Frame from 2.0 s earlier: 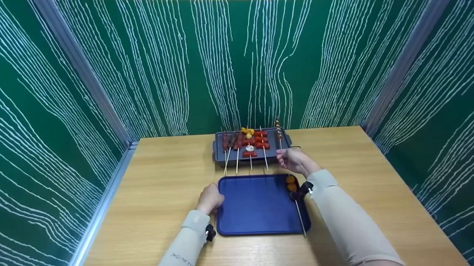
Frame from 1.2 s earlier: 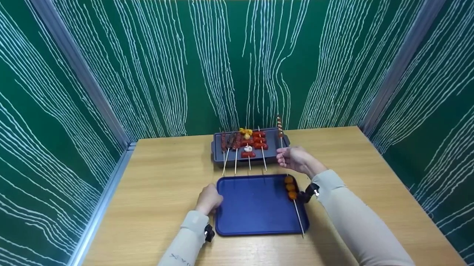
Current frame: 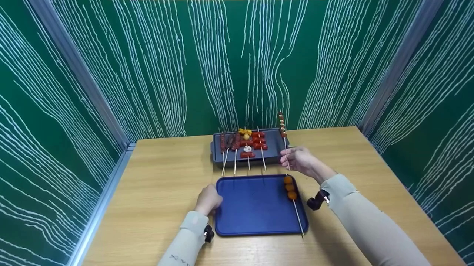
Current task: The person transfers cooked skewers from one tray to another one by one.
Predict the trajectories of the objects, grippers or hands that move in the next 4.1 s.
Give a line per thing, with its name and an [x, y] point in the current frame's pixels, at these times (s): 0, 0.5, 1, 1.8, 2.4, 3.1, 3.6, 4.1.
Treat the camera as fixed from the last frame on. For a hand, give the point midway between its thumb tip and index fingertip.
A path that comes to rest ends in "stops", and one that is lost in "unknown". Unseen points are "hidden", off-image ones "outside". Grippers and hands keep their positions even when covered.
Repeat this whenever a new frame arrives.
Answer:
thin skewer of small brown and white pieces: [284, 134] [284, 138] [285, 143] [286, 154] [285, 167] [288, 187] [285, 195] [284, 199]
right hand: [292, 155] [294, 159] [296, 164] [301, 175] [300, 188] [300, 205] [298, 215] [297, 218]

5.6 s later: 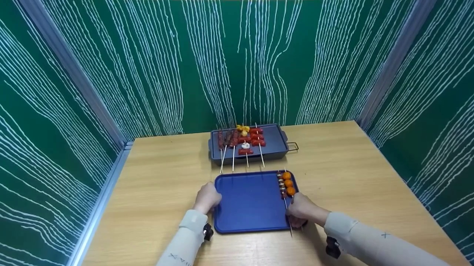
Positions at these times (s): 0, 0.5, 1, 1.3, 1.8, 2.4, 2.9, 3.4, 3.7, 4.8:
right hand: [301, 213] [300, 206] [296, 194] [293, 186] [288, 172] [283, 160] [280, 153] [278, 149] [276, 149] [272, 156]

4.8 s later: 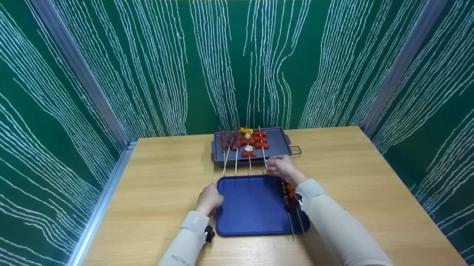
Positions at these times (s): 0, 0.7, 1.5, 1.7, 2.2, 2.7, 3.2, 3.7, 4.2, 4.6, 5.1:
skewer of three red sausages: [262, 146] [262, 146] [262, 146] [262, 146] [262, 146] [265, 144] [266, 141] stops

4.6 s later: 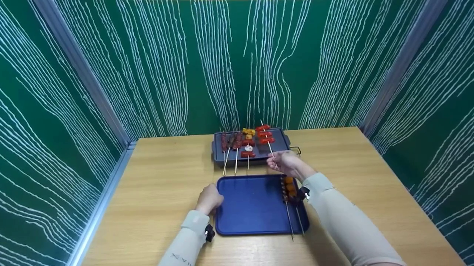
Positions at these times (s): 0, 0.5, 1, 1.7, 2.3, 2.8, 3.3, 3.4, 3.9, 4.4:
skewer of three red sausages: [267, 140] [269, 139] [270, 138] [276, 140] [278, 147] [279, 151] [280, 158] [280, 159] [277, 168] [279, 174]
right hand: [279, 157] [280, 156] [282, 157] [286, 161] [288, 168] [290, 173] [290, 181] [290, 182] [288, 191] [290, 198]

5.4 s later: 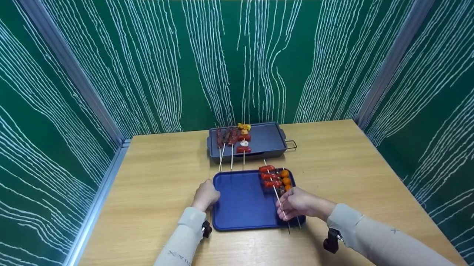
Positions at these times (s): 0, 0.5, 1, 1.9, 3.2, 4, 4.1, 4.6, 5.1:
right hand: [288, 207] [287, 211] [286, 213] [288, 216] [285, 193] [278, 176] [277, 174] [271, 164] [265, 156]

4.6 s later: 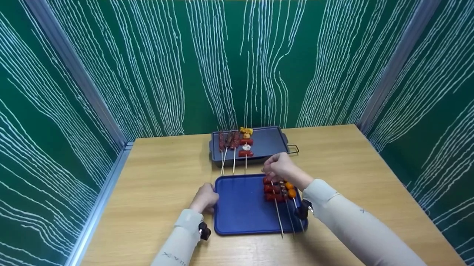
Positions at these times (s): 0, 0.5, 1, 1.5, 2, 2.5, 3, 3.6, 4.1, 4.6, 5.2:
right hand: [273, 168] [267, 160] [264, 156] [263, 153] [261, 157] [259, 158] [255, 160] [256, 158] [258, 158] stops

